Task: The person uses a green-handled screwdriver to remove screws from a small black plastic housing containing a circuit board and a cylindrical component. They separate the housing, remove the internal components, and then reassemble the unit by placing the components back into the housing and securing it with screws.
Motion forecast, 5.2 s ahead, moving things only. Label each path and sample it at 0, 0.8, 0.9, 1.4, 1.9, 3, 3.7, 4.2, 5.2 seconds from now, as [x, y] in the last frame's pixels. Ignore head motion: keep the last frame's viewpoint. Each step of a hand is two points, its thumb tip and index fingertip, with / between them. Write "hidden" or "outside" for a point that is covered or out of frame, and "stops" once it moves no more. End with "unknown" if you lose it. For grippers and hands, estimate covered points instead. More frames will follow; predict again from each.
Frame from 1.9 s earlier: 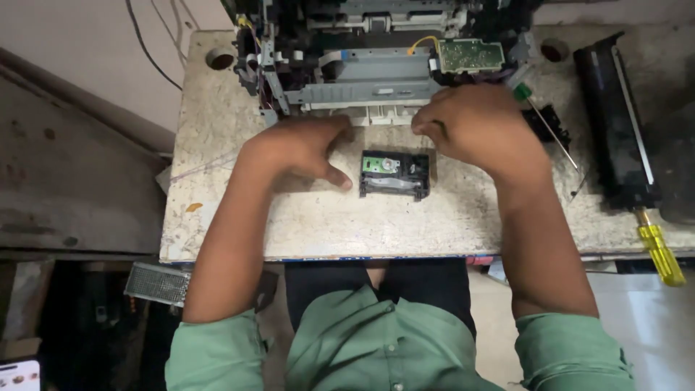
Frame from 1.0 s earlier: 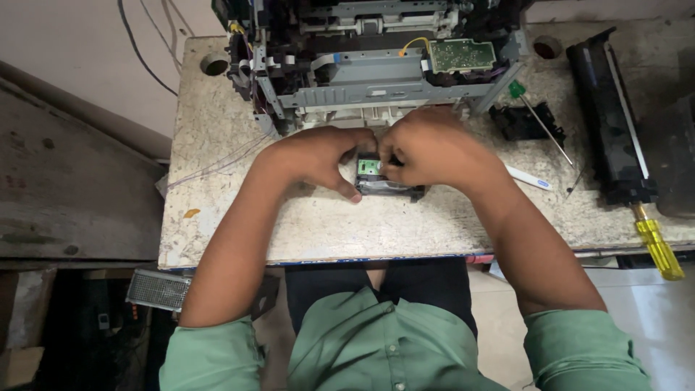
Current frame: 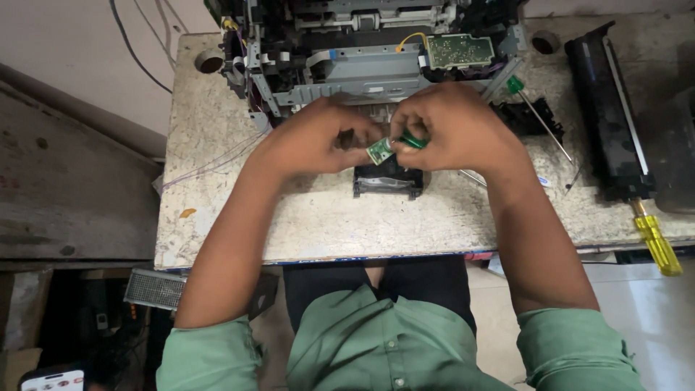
small green circuit board with motor: [381, 150] [385, 140] [388, 136] [394, 131] [396, 125] [394, 124] [378, 115] [384, 115] [376, 114]
left hand: [366, 162]/[374, 139] [377, 147]/[370, 157] [377, 144]/[374, 150] [380, 143]/[387, 125] [382, 144]/[385, 116] [380, 144]/[385, 116] [366, 136]/[367, 112] [364, 136]/[369, 110] [363, 123]/[363, 104]
right hand: [400, 153]/[402, 139] [390, 130]/[381, 118] [395, 125]/[387, 113] [412, 113]/[406, 106] [412, 102]/[405, 96] [403, 96]/[395, 86] [397, 115]/[382, 53] [380, 142]/[378, 78] [383, 152]/[378, 87]

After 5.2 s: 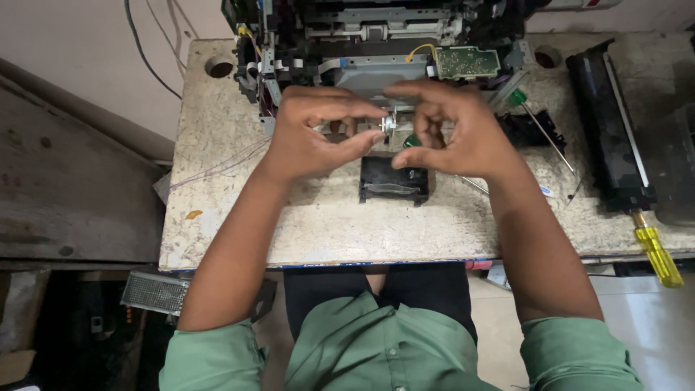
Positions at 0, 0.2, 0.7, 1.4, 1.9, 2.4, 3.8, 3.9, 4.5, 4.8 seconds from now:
small green circuit board with motor: [391, 124] [385, 113] [391, 127] [389, 121] [389, 121] [390, 121] [379, 114] [381, 108] [385, 113] [388, 125]
left hand: [379, 132]/[381, 115] [372, 125]/[373, 105] [379, 130]/[381, 108] [377, 127]/[377, 107] [377, 128]/[377, 108] [379, 128]/[377, 106] [370, 122]/[366, 104] [370, 123]/[365, 106] [375, 131]/[369, 111] [378, 132]/[372, 113]
right hand: [398, 161]/[394, 98] [492, 109]/[432, 152] [401, 160]/[385, 138] [475, 81]/[439, 139] [400, 150]/[392, 89] [397, 157]/[382, 92] [448, 146]/[455, 159] [439, 151]/[449, 159] [393, 154]/[382, 111] [392, 152]/[386, 75]

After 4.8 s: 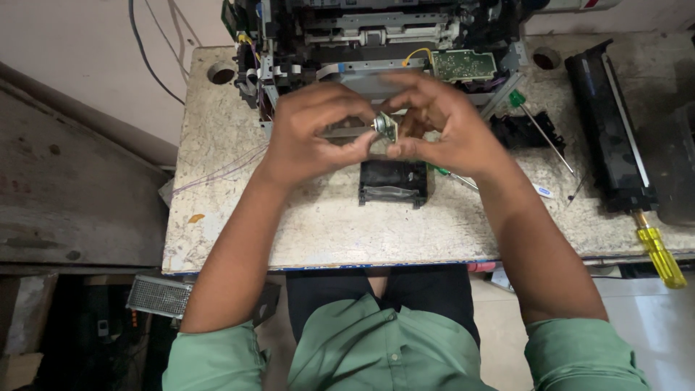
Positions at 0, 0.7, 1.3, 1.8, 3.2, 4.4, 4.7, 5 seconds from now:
small green circuit board with motor: [387, 127] [373, 118] [375, 114] [385, 136] [386, 125] stops
left hand: [377, 134]/[370, 115] [362, 126]/[359, 111] [367, 130]/[364, 115] [376, 140]/[373, 125] [383, 139]/[379, 101] [383, 144]/[373, 103] stops
right hand: [391, 153]/[385, 78] [443, 162]/[376, 89] [491, 156]/[446, 180] [408, 175]/[383, 105] [409, 127]/[388, 109] [412, 134]/[431, 140] [413, 139]/[425, 139] [412, 137]/[409, 121]

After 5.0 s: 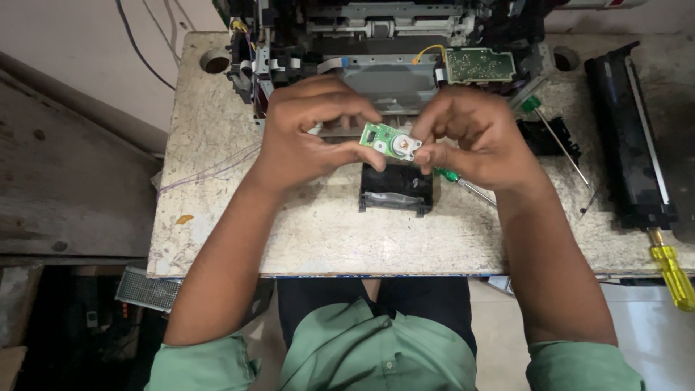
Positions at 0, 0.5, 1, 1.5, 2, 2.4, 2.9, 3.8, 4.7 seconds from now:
small green circuit board with motor: [391, 141] [389, 142] [397, 155] [396, 158] [400, 156] [402, 158] [406, 157] [403, 167] [407, 172]
left hand: [386, 162]/[376, 120] [384, 158]/[369, 127] [391, 159]/[382, 142] [390, 146]/[382, 139] [389, 146]/[387, 136] [391, 153]/[394, 134] [393, 158]/[395, 137] [390, 163]/[401, 147] [397, 170]/[405, 153]
right hand: [422, 155]/[419, 137] [420, 156]/[399, 123] [427, 164]/[410, 132] [423, 162]/[409, 135] [432, 157]/[410, 132] [418, 149]/[408, 140] [419, 137]/[411, 141] [413, 157]/[413, 151] [420, 165]/[419, 158]

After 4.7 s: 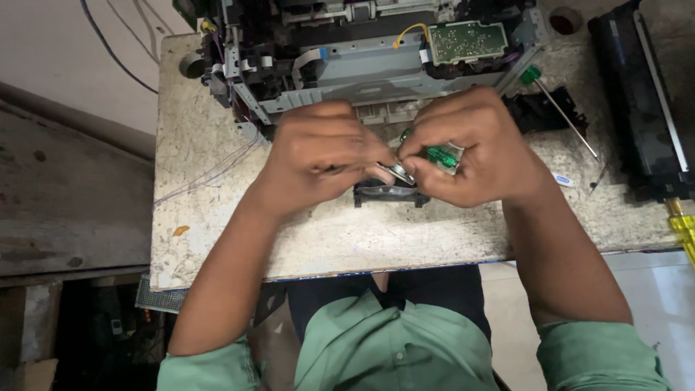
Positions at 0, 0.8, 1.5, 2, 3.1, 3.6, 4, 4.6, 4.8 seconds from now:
right hand: [410, 164]/[407, 157] [412, 164]/[407, 156] [408, 166]/[416, 164] [415, 169]/[425, 167] [408, 170]/[438, 171] [417, 174]/[426, 170] [416, 168]/[431, 171] [409, 170]/[438, 177] [419, 178]/[436, 180]

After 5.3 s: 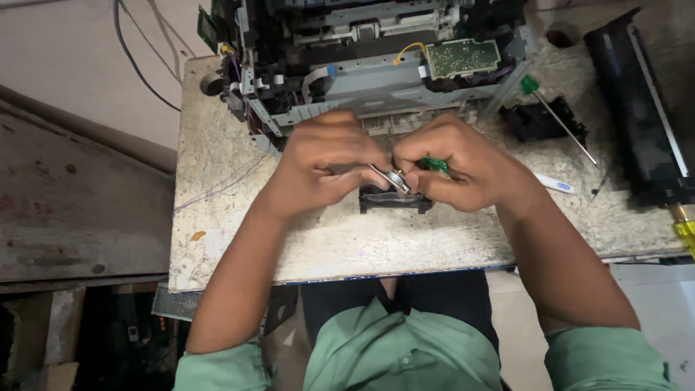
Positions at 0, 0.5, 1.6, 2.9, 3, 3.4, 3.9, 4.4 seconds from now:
small green circuit board with motor: [392, 178] [385, 176] [389, 180] [388, 140] [392, 142] [389, 146] [382, 145] [369, 121]
left hand: [381, 180]/[385, 164] [376, 179]/[375, 160] [383, 185]/[384, 170] [393, 152]/[393, 121] [391, 152]/[388, 121] [375, 149]/[385, 128] [392, 150]/[387, 124] [370, 131]/[367, 104]
right hand: [414, 184]/[430, 178] [402, 174]/[402, 163] [393, 167]/[405, 167] [405, 152]/[401, 133] [395, 158]/[397, 130] [398, 161]/[400, 133] [405, 145]/[398, 129] [429, 97]/[383, 104]

